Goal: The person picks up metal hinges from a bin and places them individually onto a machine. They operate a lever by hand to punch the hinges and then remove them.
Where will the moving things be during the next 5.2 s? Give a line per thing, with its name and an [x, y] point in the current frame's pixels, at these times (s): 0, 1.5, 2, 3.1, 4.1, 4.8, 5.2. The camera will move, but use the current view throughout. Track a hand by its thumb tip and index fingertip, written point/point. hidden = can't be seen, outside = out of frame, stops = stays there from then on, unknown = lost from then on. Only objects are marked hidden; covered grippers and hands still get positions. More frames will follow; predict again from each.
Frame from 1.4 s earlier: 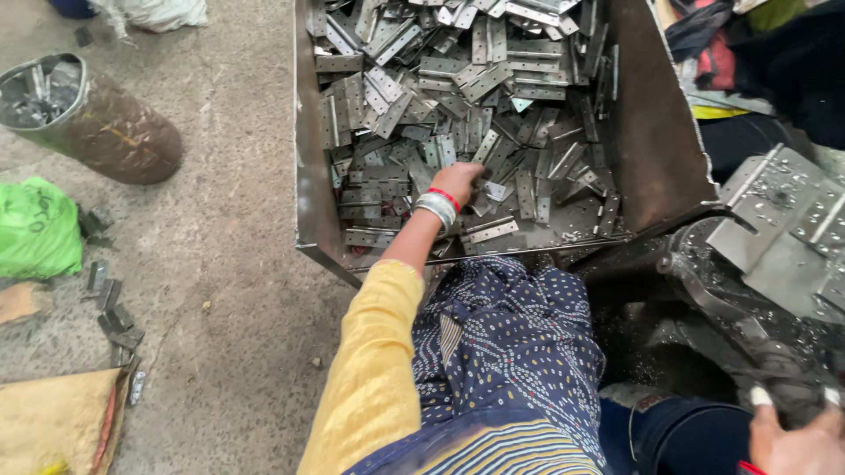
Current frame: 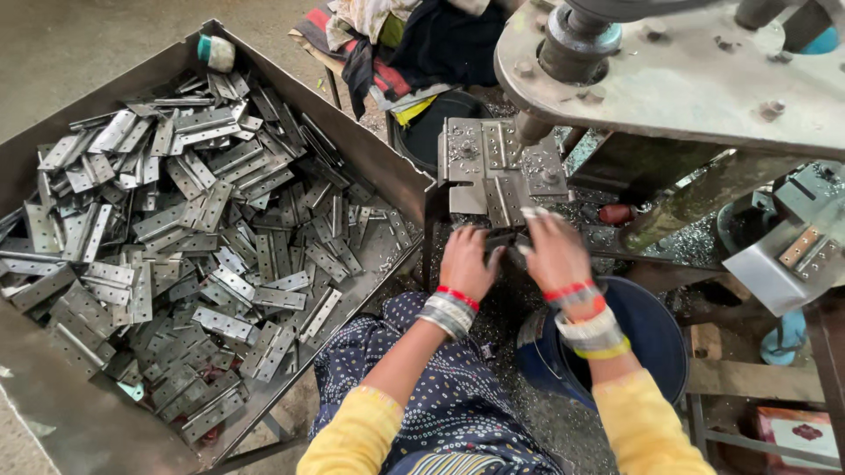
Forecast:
metal hinge: [503, 201] [501, 176] [500, 169] [500, 152] [528, 242] [500, 201] [505, 186]
cloth-wrapped machine lever: hidden [554, 282] [541, 304] [562, 282] stops
left hand: [501, 250]/[485, 232] [513, 210]/[496, 179] [515, 215]/[493, 180] [519, 197]/[495, 163] [514, 259]/[522, 249] [501, 230]/[490, 209] [513, 215]/[501, 194]
right hand: [529, 251]/[536, 216] [567, 314]/[583, 298] [549, 327]/[566, 308] [578, 312]/[587, 288] [568, 318]/[595, 269] [512, 232]/[513, 198] [568, 317]/[588, 302]

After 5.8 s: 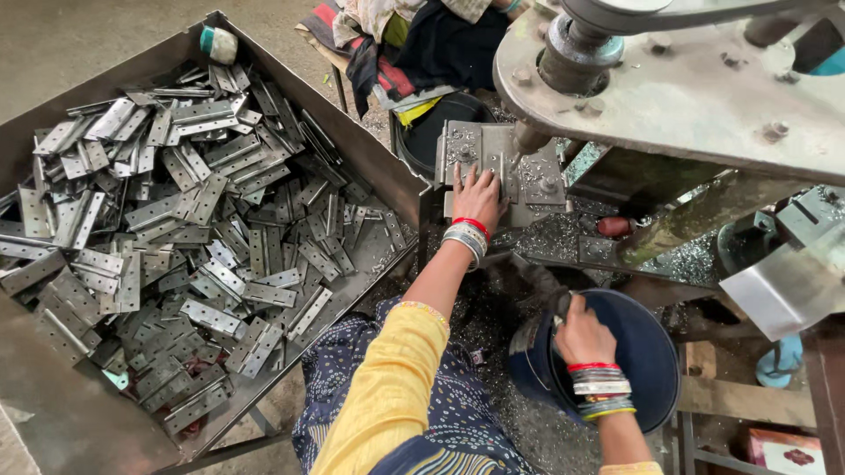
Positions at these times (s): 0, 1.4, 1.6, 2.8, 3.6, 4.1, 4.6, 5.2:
metal hinge: [500, 172] [514, 150] [510, 150] stops
metal hinge: hidden hidden hidden hidden hidden [417, 273] [496, 276] [509, 199]
cloth-wrapped machine lever: [543, 282] [548, 296] [550, 287] [543, 276] [536, 282] [560, 283] stops
left hand: [506, 202]/[497, 177] [491, 200]/[493, 175] [495, 181]/[498, 176] [299, 281]/[269, 276] [264, 270]/[254, 273] [379, 267]/[384, 250] [471, 270]/[468, 245] [478, 260]/[472, 250]
right hand: [563, 331]/[580, 310] [567, 332]/[578, 316] [573, 322]/[584, 304] [556, 308]/[587, 290] [544, 312]/[572, 283] [458, 289]/[445, 261] [513, 283]/[513, 271] [511, 233]/[505, 220]

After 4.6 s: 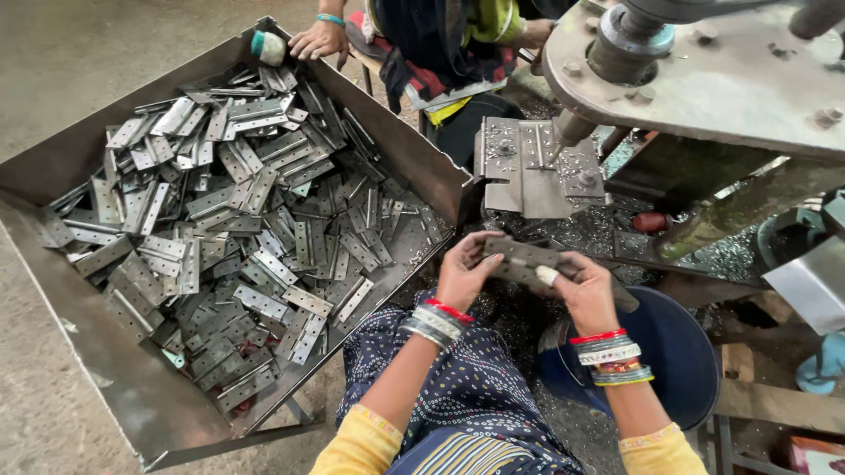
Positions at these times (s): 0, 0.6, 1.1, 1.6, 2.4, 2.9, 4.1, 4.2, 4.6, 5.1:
metal hinge: [527, 263] [537, 187] [543, 186] [534, 170] [534, 167] [532, 157] [532, 145] [526, 140] [527, 140] [556, 256]
cloth-wrapped machine lever: [597, 274] [597, 274] [581, 262] [558, 295] [569, 294] [577, 278] [574, 295] [573, 279] [567, 289] [597, 280]
left hand: [502, 257]/[498, 232] [507, 248]/[500, 239] [539, 217]/[529, 190] [534, 207]/[523, 180] [532, 201]/[521, 175] [538, 201]/[525, 173] [540, 182]/[521, 157] [542, 184]/[521, 160] [540, 187]/[521, 166] [550, 261]/[554, 253]
right hand: [543, 270]/[543, 258] [539, 223]/[532, 209] [578, 277]/[603, 244] [569, 324]/[590, 306] [587, 327]/[599, 307] [593, 316]/[607, 294] [583, 324]/[600, 309] [589, 320]/[604, 304] [584, 324]/[597, 301] [588, 310]/[620, 260]

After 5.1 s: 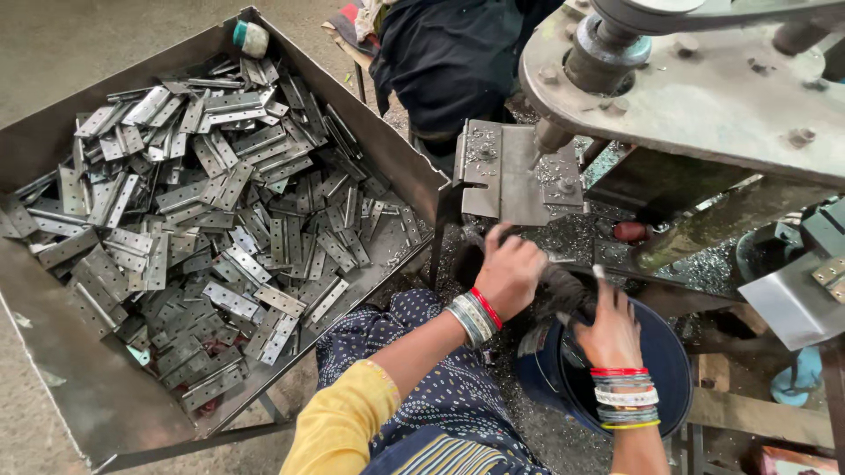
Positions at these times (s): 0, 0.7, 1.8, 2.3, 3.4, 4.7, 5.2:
metal hinge: [539, 264] [524, 199] [519, 169] [521, 157] [528, 143] stops
metal hinge: hidden hidden hidden hidden hidden [471, 242] [527, 222]
cloth-wrapped machine lever: [565, 286] [565, 286] [558, 286] [554, 284] [552, 292] [581, 280] [581, 280]
left hand: [534, 267]/[537, 261] [521, 233]/[511, 213] [521, 193]/[514, 175] [525, 187]/[516, 167] [428, 204]/[421, 191] [468, 260]/[453, 264] [518, 236]/[502, 243]
right hand: [570, 318]/[603, 271] [535, 244]/[542, 208] [568, 324]/[586, 312] [576, 325]/[595, 304] [565, 323]/[585, 317] [471, 297]/[474, 251] [543, 277]/[545, 238]

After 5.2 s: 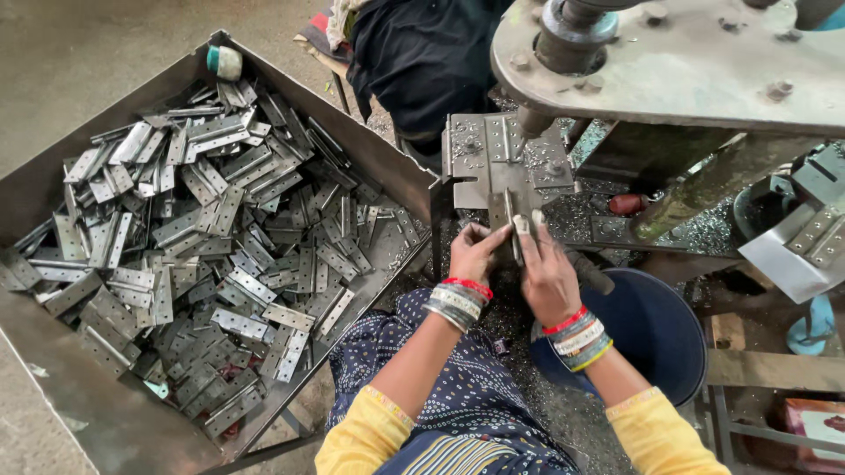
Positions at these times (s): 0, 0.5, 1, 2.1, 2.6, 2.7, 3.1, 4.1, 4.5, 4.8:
metal hinge: [508, 215] [511, 184] [509, 180] [513, 163] [504, 148] [509, 148] [508, 144] [562, 244] [512, 189] [513, 189]
cloth-wrapped machine lever: [581, 268] [581, 268] [567, 260] [556, 294] [547, 288] [552, 291] [562, 280] [566, 269] [569, 257] [569, 257]
left hand: [502, 230]/[487, 238] [513, 224]/[504, 205] [513, 202]/[499, 189] [507, 190]/[498, 166] [514, 185]/[502, 160] [512, 187]/[500, 162] [516, 180]/[502, 152] [530, 233]/[528, 229] [493, 221]/[483, 210] [518, 229]/[509, 202]
right hand: [531, 267]/[527, 228] [534, 225]/[520, 195] [582, 286]/[600, 261] [566, 321]/[578, 299] [570, 323]/[583, 303] [572, 328]/[583, 300] [584, 318]/[593, 289] [571, 275]/[611, 225] [525, 218]/[514, 199] [558, 266]/[578, 228]

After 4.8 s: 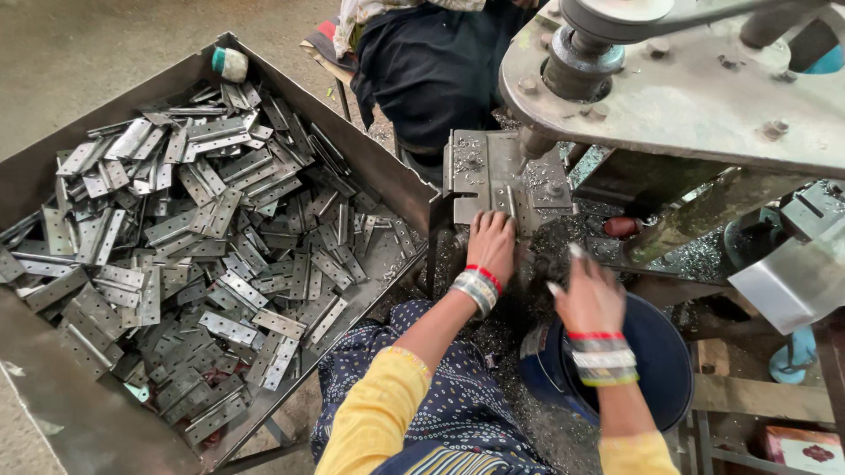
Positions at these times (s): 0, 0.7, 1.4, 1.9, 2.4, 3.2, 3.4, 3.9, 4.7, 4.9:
metal hinge: [511, 206] [507, 196] [505, 178] [506, 159] [501, 148] [506, 157] stops
cloth-wrapped machine lever: [554, 268] [545, 318] [546, 311] [540, 307] [536, 306] [546, 288] [549, 285] [543, 281] [556, 296] [556, 296]
left hand: [514, 245]/[507, 219] [513, 220]/[503, 204] [501, 209]/[502, 192] [501, 190]/[501, 176] [503, 179]/[503, 165] [251, 288]/[218, 299] [247, 290]/[210, 300] [242, 285]/[220, 288] [454, 310]/[445, 301] [457, 313]/[448, 304]
right hand: [551, 284]/[573, 249] [558, 344]/[575, 330] [568, 342]/[576, 321] [558, 345]/[567, 325] [557, 347]/[572, 324] [563, 311]/[591, 298] [562, 307]/[586, 290] [555, 308]/[584, 285] [477, 319]/[470, 305] [476, 324]/[472, 309]

